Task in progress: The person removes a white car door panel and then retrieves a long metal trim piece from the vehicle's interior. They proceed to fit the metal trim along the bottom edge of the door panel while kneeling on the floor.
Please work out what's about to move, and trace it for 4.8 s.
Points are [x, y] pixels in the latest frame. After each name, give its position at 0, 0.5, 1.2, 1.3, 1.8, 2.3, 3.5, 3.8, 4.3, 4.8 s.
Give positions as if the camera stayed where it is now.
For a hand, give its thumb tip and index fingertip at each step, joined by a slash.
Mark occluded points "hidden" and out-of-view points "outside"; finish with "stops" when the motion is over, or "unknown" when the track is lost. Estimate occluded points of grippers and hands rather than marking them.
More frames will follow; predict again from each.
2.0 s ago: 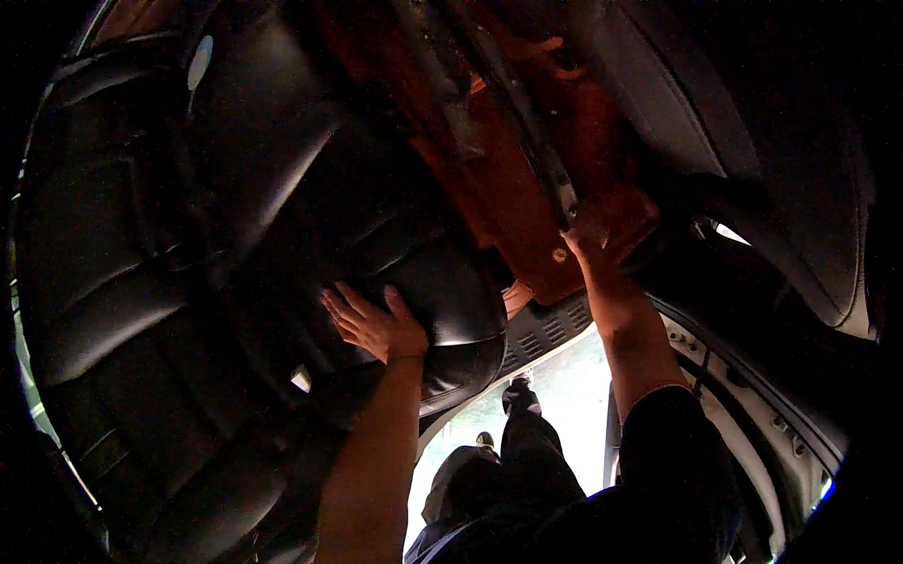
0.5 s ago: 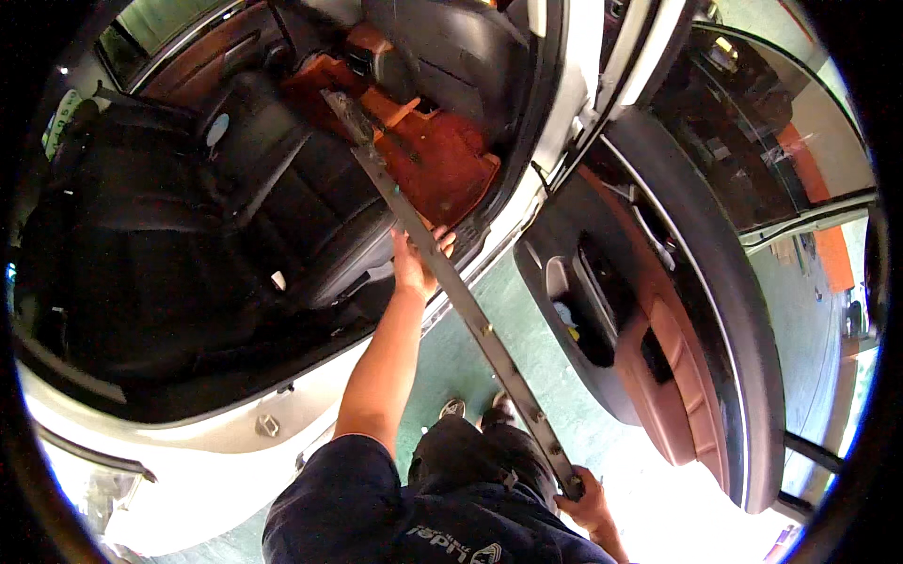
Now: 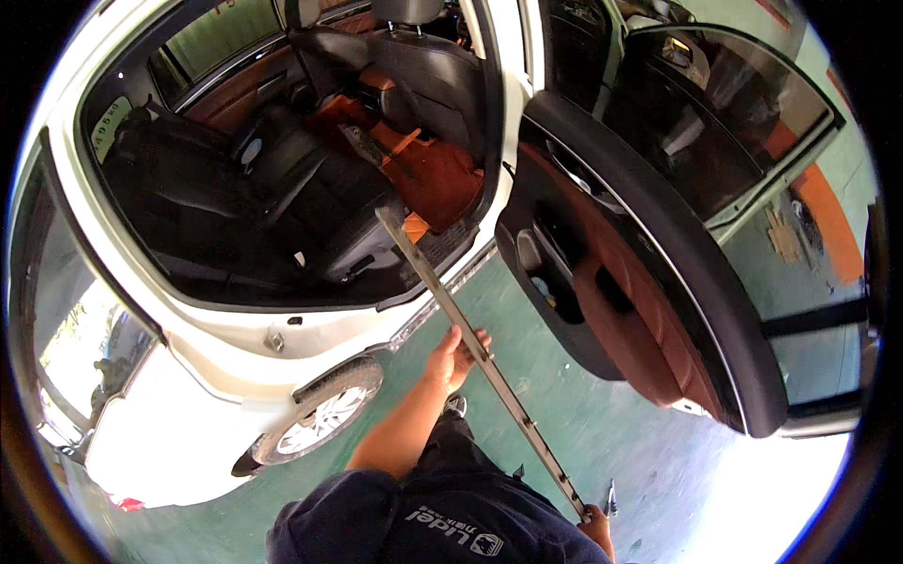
long door trim strip with clips: [487, 364] [548, 457] [678, 539] [685, 536] [702, 525] [710, 512] [773, 416] [797, 388] [835, 351] [833, 317]
left hand: [455, 327]/[471, 327] [565, 458]/[572, 437] [692, 538]/[736, 483] [700, 543]/[741, 496] [748, 550]/[773, 518] [760, 530]/[779, 508] [813, 403]/[815, 391] [819, 389]/[820, 377] [828, 372]/[827, 366] [831, 340]/[829, 335]
right hand: [576, 525]/[585, 510] outside [658, 559]/[672, 561] [663, 555]/[676, 557] [686, 546]/[681, 549] [675, 558]/[678, 552] [748, 491]/[749, 488] [782, 423]/[778, 424] [844, 352]/[842, 351] [840, 317]/[838, 317]

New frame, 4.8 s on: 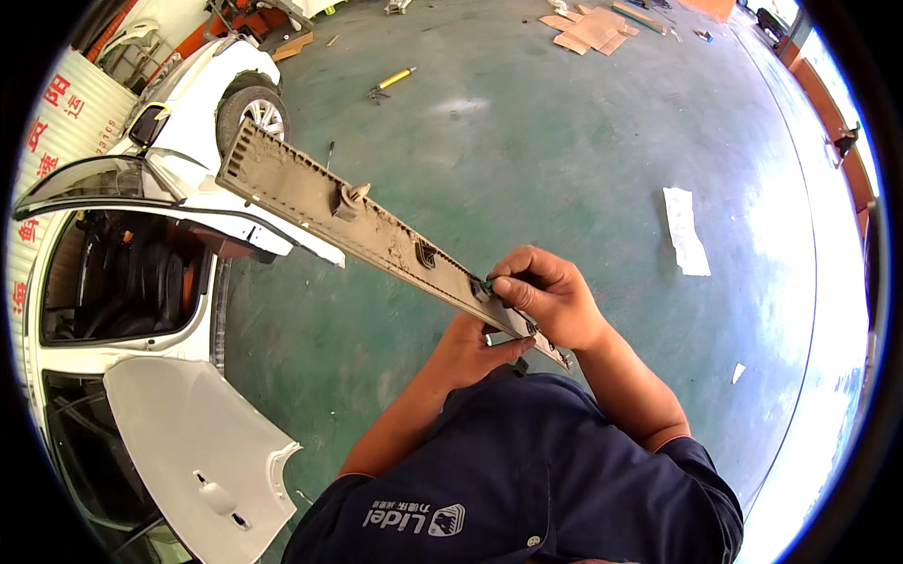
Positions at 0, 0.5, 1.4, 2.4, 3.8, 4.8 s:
long door trim strip with clips: [473, 295] [442, 259] [504, 256] [577, 194] [562, 198] [372, 114]
left hand: [527, 341]/[521, 322] [499, 283]/[487, 254] [548, 268]/[528, 228] [520, 233]/[488, 172] [448, 295]/[463, 283] [389, 90]/[368, 99]
right hand: [502, 288]/[497, 288] [483, 252]/[476, 242] [557, 240]/[542, 230] [661, 205]/[620, 187] [573, 209]/[550, 187] [414, 126]/[396, 111]

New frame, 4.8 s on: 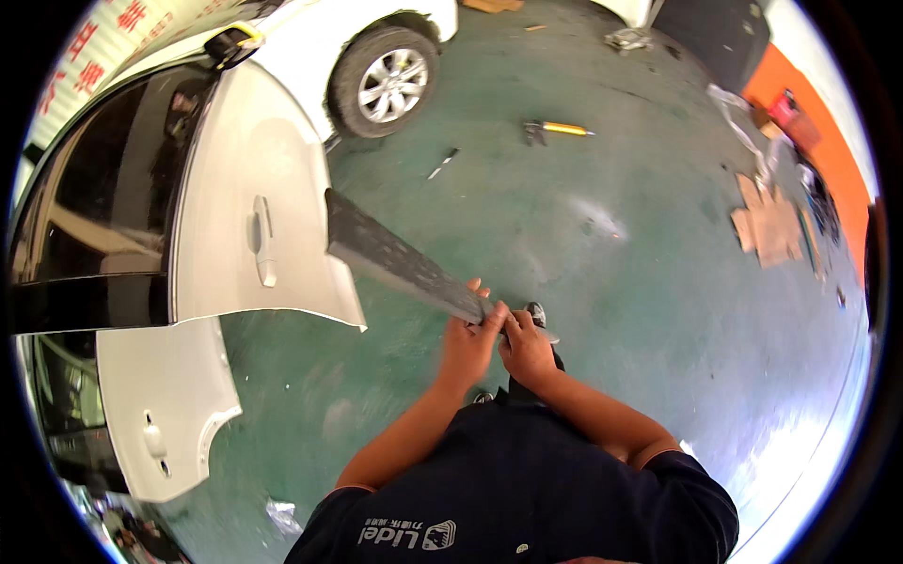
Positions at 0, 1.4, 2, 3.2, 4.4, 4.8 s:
long door trim strip with clips: [466, 303] [370, 207] [339, 218] [331, 224] stops
left hand: [501, 317]/[474, 284] [366, 270]/[367, 268] [352, 284]/[354, 276] [352, 298]/[346, 295] [344, 295]/[341, 292] [346, 297]/[341, 289]
right hand: [504, 341]/[501, 306] [361, 184]/[367, 188] [331, 168]/[327, 177] [320, 167]/[313, 174] [321, 169]/[307, 180] [325, 178]/[309, 192]

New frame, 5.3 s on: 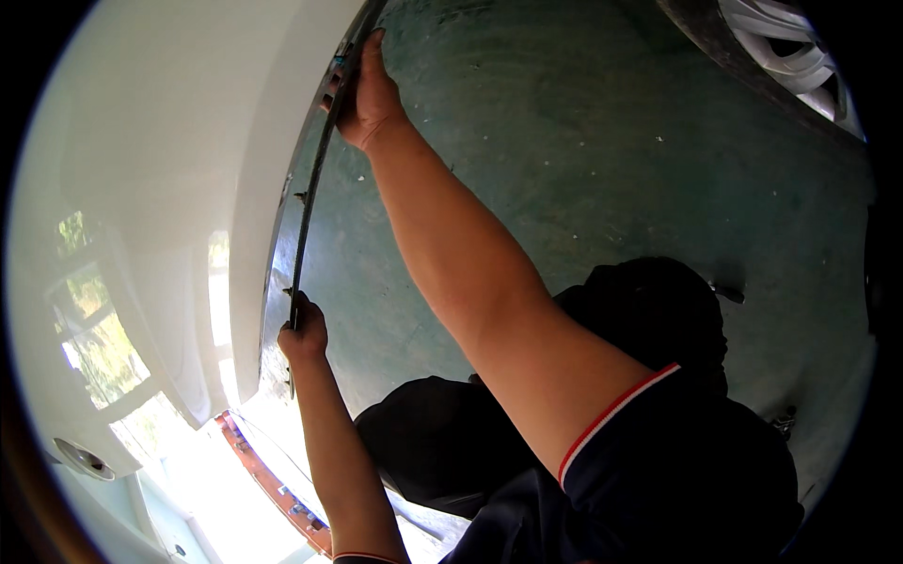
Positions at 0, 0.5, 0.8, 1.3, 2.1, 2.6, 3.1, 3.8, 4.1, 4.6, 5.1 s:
long door trim strip with clips: [310, 197] [306, 192] [295, 194] [302, 186] stops
left hand: [289, 309]/[290, 289] [284, 312]/[288, 290] [255, 311]/[256, 286] [253, 316]/[257, 290] [254, 325]/[251, 293] [250, 321]/[250, 294] [252, 322]/[253, 293] [248, 313]/[247, 290] [251, 316]/[250, 292] [273, 309]/[270, 285] [266, 310]/[270, 283]
right hand: [388, 30]/[332, 40] [379, 31]/[329, 44] [377, 31]/[326, 46] [389, 9]/[346, 14] outside outside outside outside outside [370, 50]/[328, 56] [349, 89]/[308, 93]

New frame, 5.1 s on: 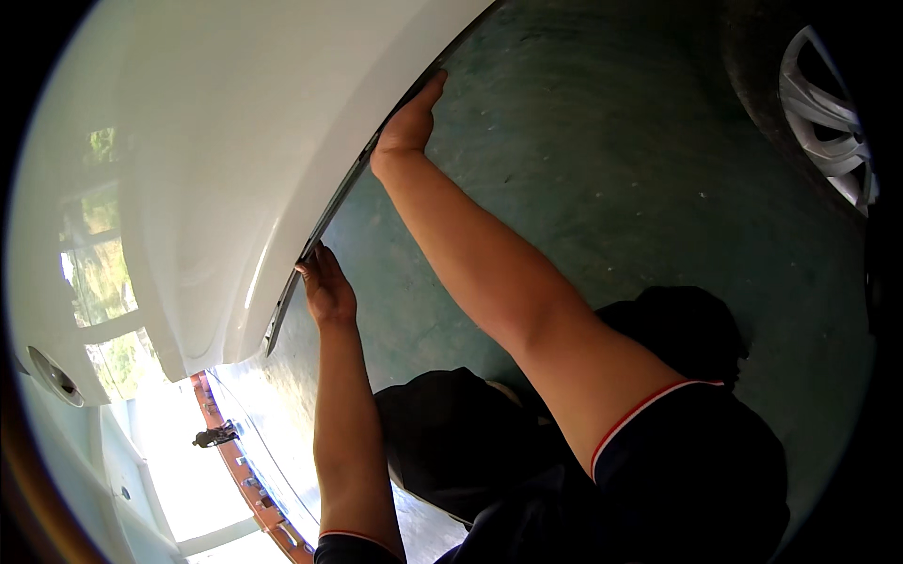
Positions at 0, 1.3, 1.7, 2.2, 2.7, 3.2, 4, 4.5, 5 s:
long door trim strip with clips: [370, 151] [391, 128] [399, 118] [406, 105] [410, 101] [380, 138] [379, 145] [398, 115] [397, 110]
left hand: [294, 266]/[303, 241] [347, 187]/[363, 143] [344, 189]/[356, 146] [343, 190]/[356, 146] [343, 189]/[356, 153] [344, 186]/[364, 142] [350, 182]/[366, 145] [341, 186]/[367, 144] [337, 188]/[359, 156]
right hand: [449, 72]/[401, 66] [465, 53]/[431, 79] [490, 25]/[464, 35] outside [515, 2]/[502, 2] [386, 134]/[370, 119] [375, 154]/[372, 138] [488, 35]/[447, 41] [511, 11]/[476, 20]

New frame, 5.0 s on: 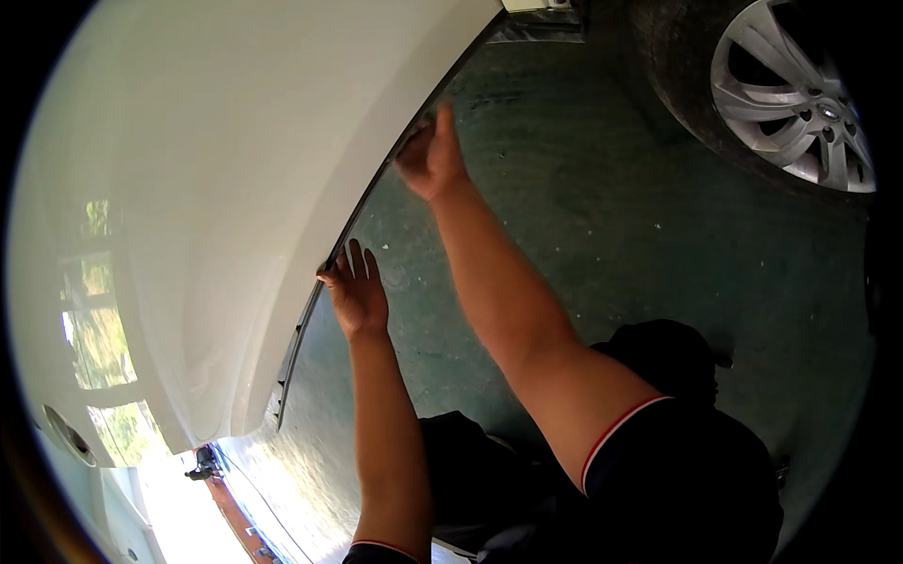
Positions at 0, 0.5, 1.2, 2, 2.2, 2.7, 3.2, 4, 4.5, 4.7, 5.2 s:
long door trim strip with clips: [361, 204] [357, 216] [346, 236] [338, 257] [340, 255] [344, 254] [336, 260] [317, 296] [308, 322] [308, 322] [338, 268]
left hand: [317, 278]/[334, 245] [318, 290]/[341, 266] [310, 307]/[333, 292] [318, 292]/[335, 285] [319, 289]/[337, 284] [321, 291]/[340, 282] [312, 306]/[313, 289] [329, 248]/[330, 241] [329, 246]/[330, 242] [330, 244]/[331, 240] [385, 224]/[398, 226]
right hand: [451, 95]/[420, 110] [505, 28]/[457, 28] [507, 19]/[457, 16] [509, 7]/[463, 13] [508, 4]/[462, 11] [494, 10]/[464, 9] [423, 113]/[405, 120] [356, 201]/[347, 181] [343, 222]/[334, 206] [345, 217]/[335, 201] [393, 164]/[364, 181]

